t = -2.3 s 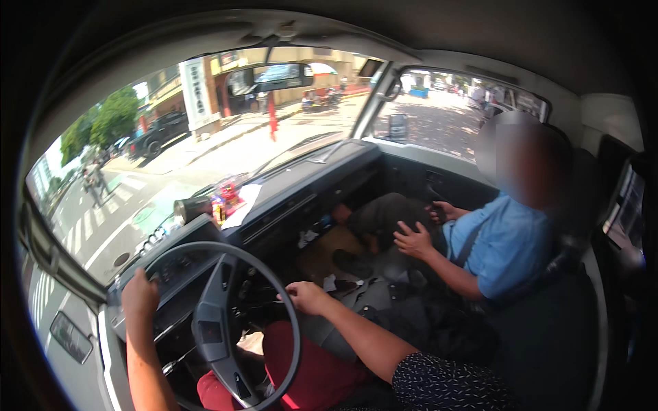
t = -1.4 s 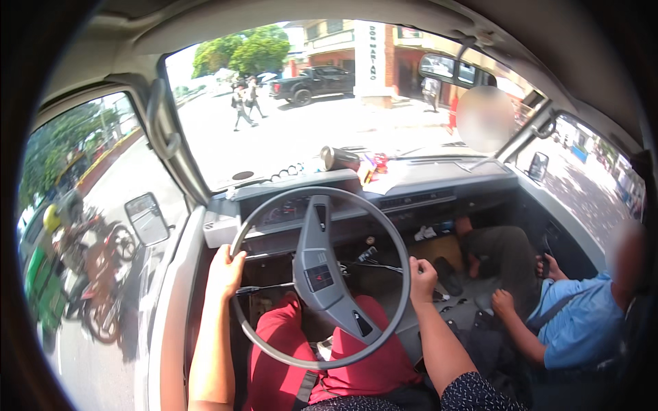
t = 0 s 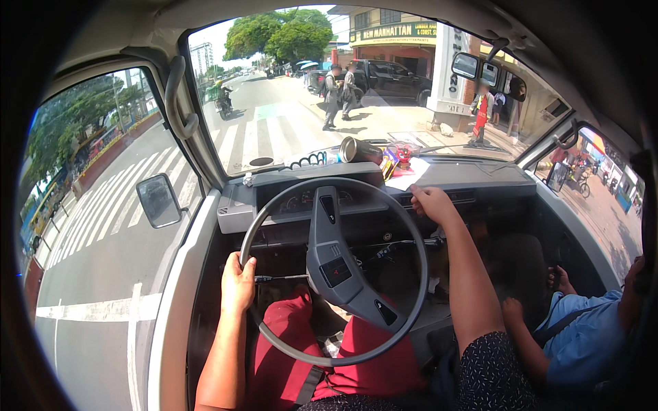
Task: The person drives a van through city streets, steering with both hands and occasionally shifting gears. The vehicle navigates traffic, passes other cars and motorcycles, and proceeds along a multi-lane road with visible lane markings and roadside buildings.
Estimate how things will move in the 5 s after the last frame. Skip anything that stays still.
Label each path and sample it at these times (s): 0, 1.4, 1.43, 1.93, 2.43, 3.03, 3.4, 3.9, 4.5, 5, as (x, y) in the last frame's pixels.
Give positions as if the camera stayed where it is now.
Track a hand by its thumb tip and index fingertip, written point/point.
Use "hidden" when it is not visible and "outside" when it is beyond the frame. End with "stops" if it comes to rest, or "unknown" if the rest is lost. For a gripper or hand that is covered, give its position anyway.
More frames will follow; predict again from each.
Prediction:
gray steering wheel: (334, 271) (336, 271) (335, 270) (337, 272) (341, 272) (344, 272) (341, 273) (341, 273) (346, 271) (348, 272)
column gear shift lever: (399, 218) hidden hidden hidden hidden hidden hidden (404, 239) (406, 227) hidden
left hand: (252, 259)/(248, 261) (254, 305)/(254, 304) (253, 304)/(253, 304) (256, 310)/(249, 301) (303, 344)/(297, 338) (321, 359)/(333, 353) (261, 329)/(272, 320) (248, 250)/(250, 246) (279, 209)/(266, 215) (273, 213)/(262, 220)
right hand: (409, 186)/(412, 205) (268, 196)/(296, 190) (269, 196)/(296, 191) (283, 194)/(311, 185) (364, 199)/(381, 197) (408, 234)/(412, 245) (431, 219)/(429, 235) (410, 221)/(420, 226) (412, 209)/(419, 212) (337, 242)/(338, 243)

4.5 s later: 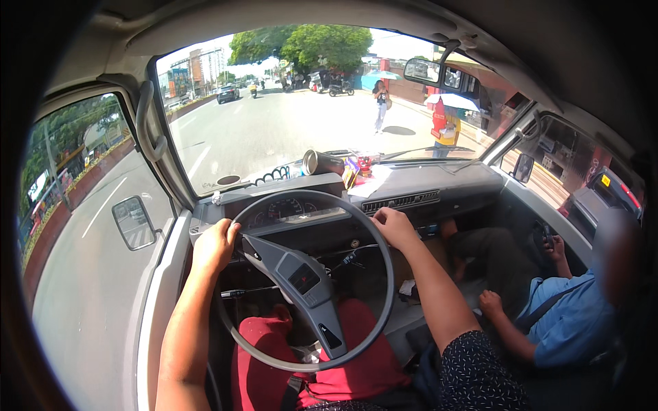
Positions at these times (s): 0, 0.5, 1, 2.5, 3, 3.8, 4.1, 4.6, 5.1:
column gear shift lever: (365, 234) hidden hidden hidden hidden hidden hidden (363, 249) (363, 249)
left hand: (239, 224)/(230, 230) (233, 228)/(226, 234) (234, 223)/(226, 229) (240, 226)/(232, 220) (222, 246)/(223, 251) (249, 331)/(251, 332) (286, 364)/(286, 360) (321, 399)/(327, 382) (301, 210)/(296, 194)
right hand: (369, 217)/(378, 219) (298, 252)/(301, 253) (302, 255)/(308, 254) (356, 224)/(368, 231) (353, 227)/(367, 229) (277, 185)/(306, 200) (239, 204)/(264, 208) (216, 255)/(230, 247) (259, 382)/(255, 354)

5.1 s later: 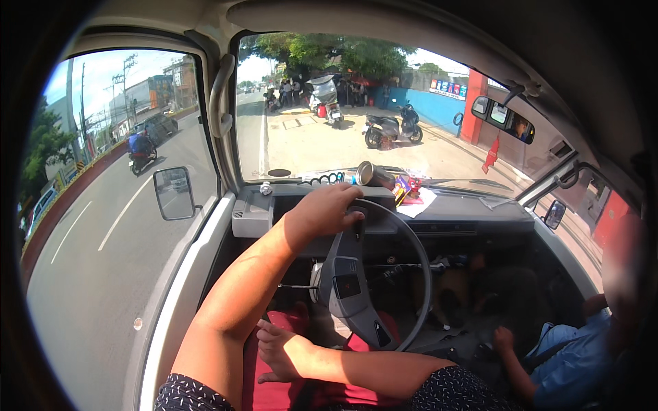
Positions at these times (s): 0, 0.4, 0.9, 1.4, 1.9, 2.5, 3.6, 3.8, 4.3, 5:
gray steering wheel: (344, 283) (343, 285) (344, 287) (347, 288) (344, 287) (345, 287) (365, 291) (366, 291) (364, 287) (360, 290)
column gear shift lever: (407, 266) (407, 266) (416, 267) (414, 267) (413, 267) (424, 281) hidden hidden hidden (423, 279)
left hand: (361, 216)/(358, 199) (297, 219)/(282, 224) (273, 327)/(272, 320) (276, 333)/(278, 332) (273, 333)/(276, 333) (264, 297)/(266, 300) (360, 214)/(352, 204) (365, 214)/(357, 204) (309, 236)/(298, 238) (281, 265)/(279, 270)
right hand: (273, 379)/(274, 350) (355, 373)/(347, 334) (427, 272)/(433, 257) (430, 278)/(434, 273) (430, 280)/(426, 274) (455, 269)/(439, 282) (392, 299)/(403, 285) (389, 295)/(396, 281) (395, 291)/(402, 273) (385, 293)/(398, 282)

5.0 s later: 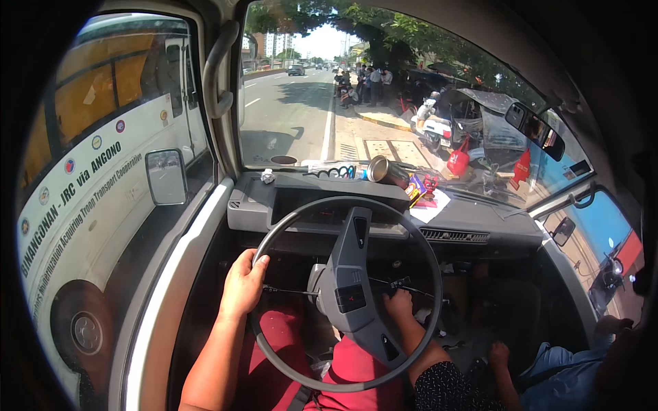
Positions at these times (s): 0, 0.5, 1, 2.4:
left hand: (266, 256)/(265, 260) (264, 254)/(265, 258) (270, 249)/(266, 249) (271, 231)/(270, 216)
right hand: (383, 296)/(399, 286) (373, 289)/(383, 280) (377, 294)/(391, 295) (422, 190)/(427, 183)

